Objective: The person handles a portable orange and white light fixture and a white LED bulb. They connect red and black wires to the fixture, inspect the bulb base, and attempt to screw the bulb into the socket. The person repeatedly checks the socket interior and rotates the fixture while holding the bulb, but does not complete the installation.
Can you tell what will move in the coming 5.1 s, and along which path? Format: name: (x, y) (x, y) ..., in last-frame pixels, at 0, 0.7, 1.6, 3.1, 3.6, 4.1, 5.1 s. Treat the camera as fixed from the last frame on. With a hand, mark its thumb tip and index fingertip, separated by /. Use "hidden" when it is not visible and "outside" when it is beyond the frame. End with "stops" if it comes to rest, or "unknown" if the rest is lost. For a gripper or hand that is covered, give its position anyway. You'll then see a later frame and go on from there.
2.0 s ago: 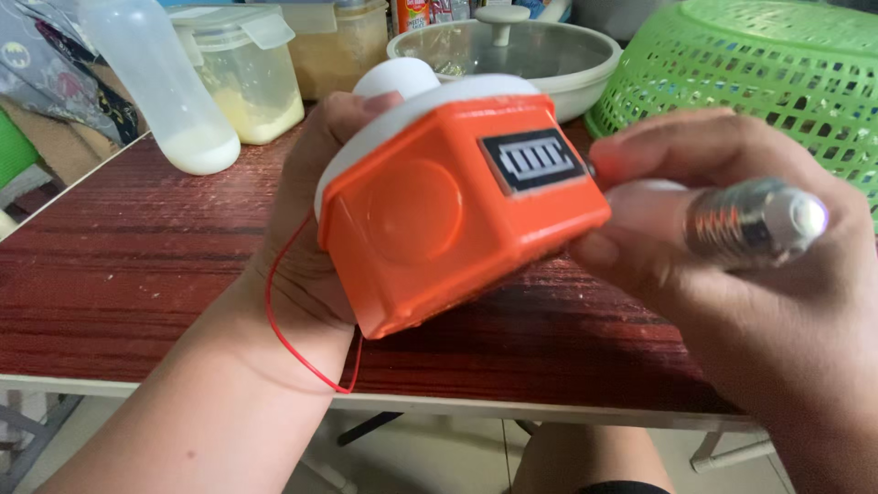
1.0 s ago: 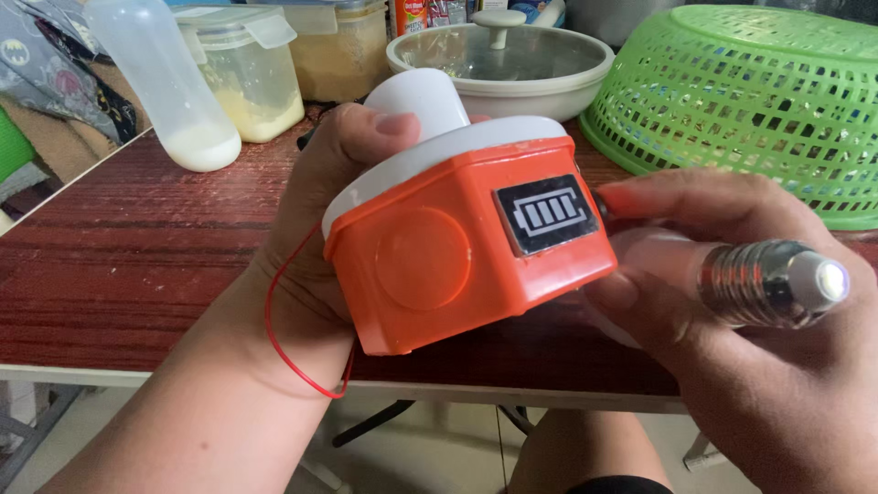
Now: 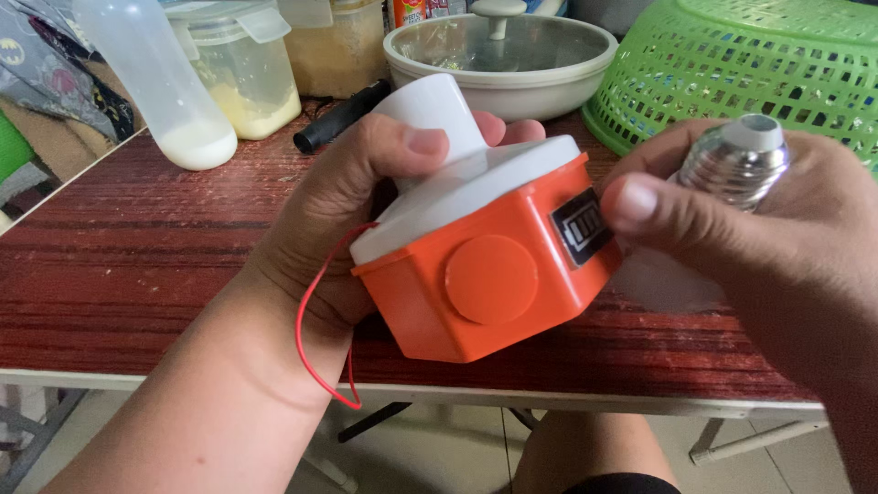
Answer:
orange and white light fixture with wires: (477, 231) (488, 225) (490, 214) (490, 213) (508, 214) (505, 208) (495, 201)
white LED bulb: (700, 220) (702, 222) (718, 262) (667, 235) (692, 224) (690, 228) (665, 214)
left hand: (447, 142)/(490, 133) (457, 150)/(500, 108) (470, 144)/(499, 111) (492, 173)/(504, 103) (558, 166)/(480, 99) (512, 159)/(525, 103) (512, 163)/(498, 107)
right hand: (619, 196)/(626, 195) (620, 196)/(620, 192) (595, 262)/(617, 216) (570, 261)/(595, 199) (594, 242)/(612, 199) (583, 253)/(622, 219) (588, 237)/(601, 206)

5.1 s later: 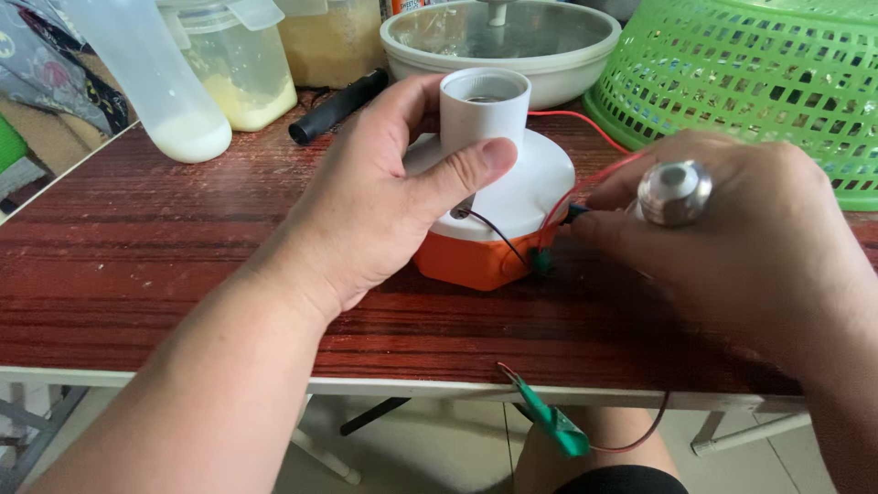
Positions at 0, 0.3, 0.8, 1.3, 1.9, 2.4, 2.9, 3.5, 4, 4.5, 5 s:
orange and white light fixture with wires: (491, 189) (482, 175) (481, 180) (482, 187) (481, 192) (477, 200) (489, 195) (486, 194) (487, 198) (498, 198) (493, 230)
white LED bulb: (668, 200) (668, 202) (667, 187) (667, 199) (661, 207) (743, 183) (732, 195) (673, 249) (674, 242) (681, 176) (683, 202)
left hand: (508, 148)/(494, 91) (470, 115)/(473, 90) (478, 124)/(477, 96) (487, 135)/(480, 90) (491, 145)/(481, 97) (454, 125)/(488, 114) (507, 140)/(487, 127) (498, 186)/(484, 96) (511, 205)/(482, 130) (546, 249)/(460, 122) (571, 314)/(471, 154)
right hand: (588, 226)/(602, 194) (589, 212)/(606, 199) (596, 187)/(604, 181) (585, 219)/(589, 194) (581, 224)/(592, 208) (655, 156)/(675, 159) (611, 177)/(654, 182) (562, 257)/(604, 232) (562, 248)/(610, 225) (608, 191)/(662, 139) (616, 233)/(686, 142)

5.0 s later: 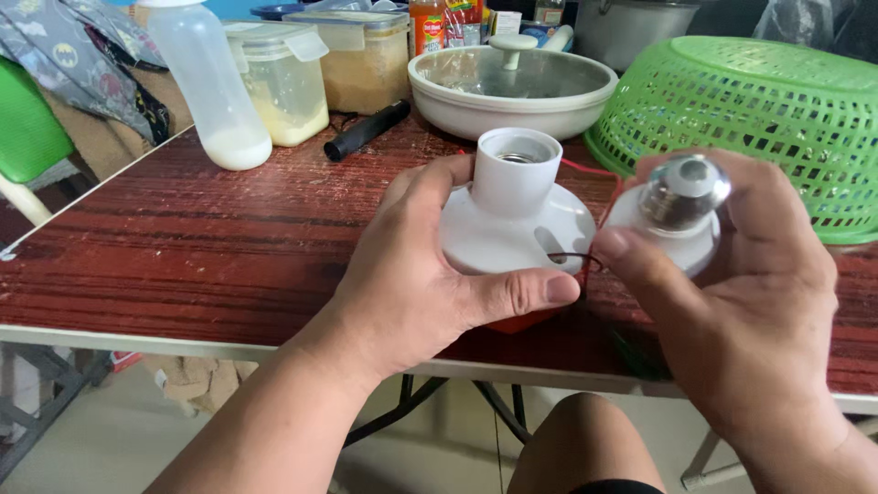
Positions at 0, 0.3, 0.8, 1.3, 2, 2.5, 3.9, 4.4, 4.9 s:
orange and white light fixture with wires: (517, 233) (518, 233) (520, 235) (522, 236) (515, 233) (519, 229) (527, 239) (553, 204) (558, 211)
white LED bulb: (668, 220) (670, 223) (665, 206) (673, 206) (694, 187) (687, 191) (715, 201) (714, 197) (729, 193)
left hand: (581, 296)/(498, 174) (567, 278)/(502, 177) (579, 272)/(529, 205) (592, 293)/(536, 208) (513, 297)/(493, 159) (545, 314)/(468, 126) (551, 204)/(520, 181) (585, 228)/(538, 92) (590, 249)/(576, 153)
right hand: (615, 242)/(670, 174) (619, 246)/(661, 172) (629, 232)/(692, 168) (638, 222)/(681, 160) (739, 178)/(726, 149) (712, 185)/(718, 143) (785, 165)/(709, 171) (755, 184)/(743, 154) (745, 197)/(746, 161)

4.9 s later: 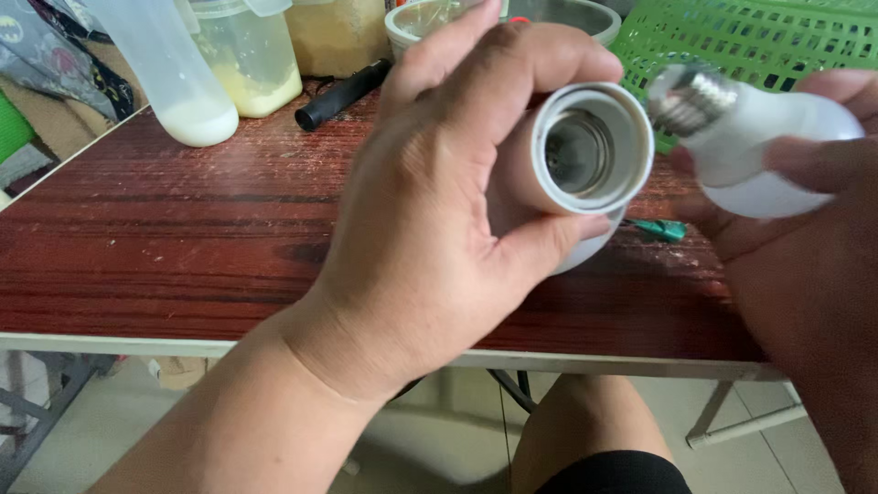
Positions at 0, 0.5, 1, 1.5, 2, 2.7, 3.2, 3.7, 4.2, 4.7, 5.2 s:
orange and white light fixture with wires: (562, 172) (552, 160) (546, 158) (546, 161) (537, 157) (523, 156) stops
white LED bulb: (761, 144) (739, 304) (672, 330) (692, 291) (674, 285) (643, 324) (650, 325) (660, 322) (658, 322) (668, 303) (647, 314)
left hand: (602, 217)/(585, 92) (586, 223)/(555, 109) (581, 230)/(548, 119) (590, 240)/(551, 128) (569, 236)/(545, 118) (551, 221)/(525, 113) (558, 216)/(528, 110) (556, 227)/(528, 114) (559, 227)/(519, 110) (555, 229)/(530, 114) (569, 220)/(528, 114)
right hand: (783, 147)/(783, 106) (721, 265)/(704, 190) (599, 332)/(562, 192) (608, 306)/(583, 186) (599, 310)/(541, 118) (554, 345)/(519, 180) (581, 344)/(529, 186) (589, 333)/(541, 181) (593, 325)/(549, 161) (608, 306)/(554, 131) (593, 321)/(525, 158)

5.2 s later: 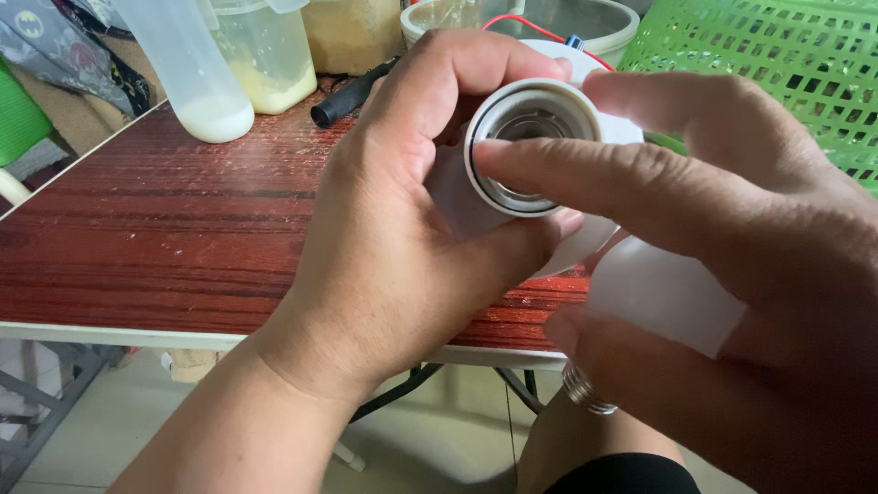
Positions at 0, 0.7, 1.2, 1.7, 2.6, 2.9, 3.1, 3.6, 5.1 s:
orange and white light fixture with wires: (535, 154) (521, 157) (520, 158) (518, 158) (520, 154) (520, 156) (516, 157) (527, 146) (537, 169)
white LED bulb: (654, 313) (678, 304) (681, 306) (665, 322) (635, 337) (656, 371) (661, 378) (651, 371) (639, 419)
left hand: (576, 219)/(537, 114) (566, 218)/(513, 113) (562, 221)/(511, 107) (554, 218)/(517, 104) (558, 216)/(512, 100) (559, 208)/(516, 105) (557, 209)/(508, 113) (562, 211)/(506, 80) (556, 236)/(534, 134)
right hand: (600, 320)/(533, 157) (598, 321)/(545, 168) (607, 326)/(564, 176) (597, 336)/(545, 187) (558, 360)/(543, 99) (564, 404)/(558, 134) (560, 406)/(543, 166) (561, 396)/(545, 158) (546, 438)/(527, 226)

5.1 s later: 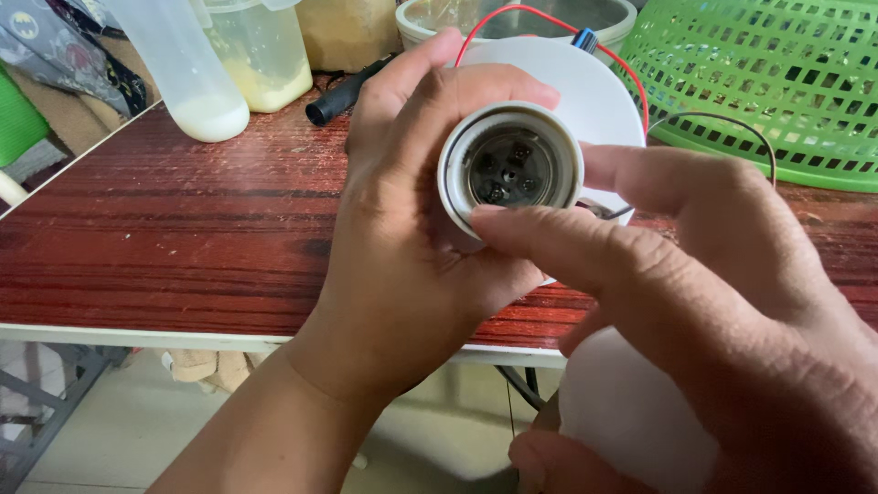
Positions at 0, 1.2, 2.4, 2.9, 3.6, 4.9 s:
orange and white light fixture with wires: (528, 162) (530, 164) (530, 161) (538, 165) (532, 161) (507, 151)
white LED bulb: (631, 409) (638, 409) (646, 360) (687, 395) (641, 413) (657, 386)
left hand: (549, 229)/(524, 126) (544, 224)/(529, 128) (573, 237)/(529, 123) (570, 255)/(535, 129) (575, 231)/(531, 123) (559, 215)/(502, 110)
right hand: (540, 431)/(517, 218) (540, 437)/(515, 230) (528, 423)/(499, 211) (533, 404)/(509, 180) (523, 453)/(511, 243) (545, 440)/(547, 264)

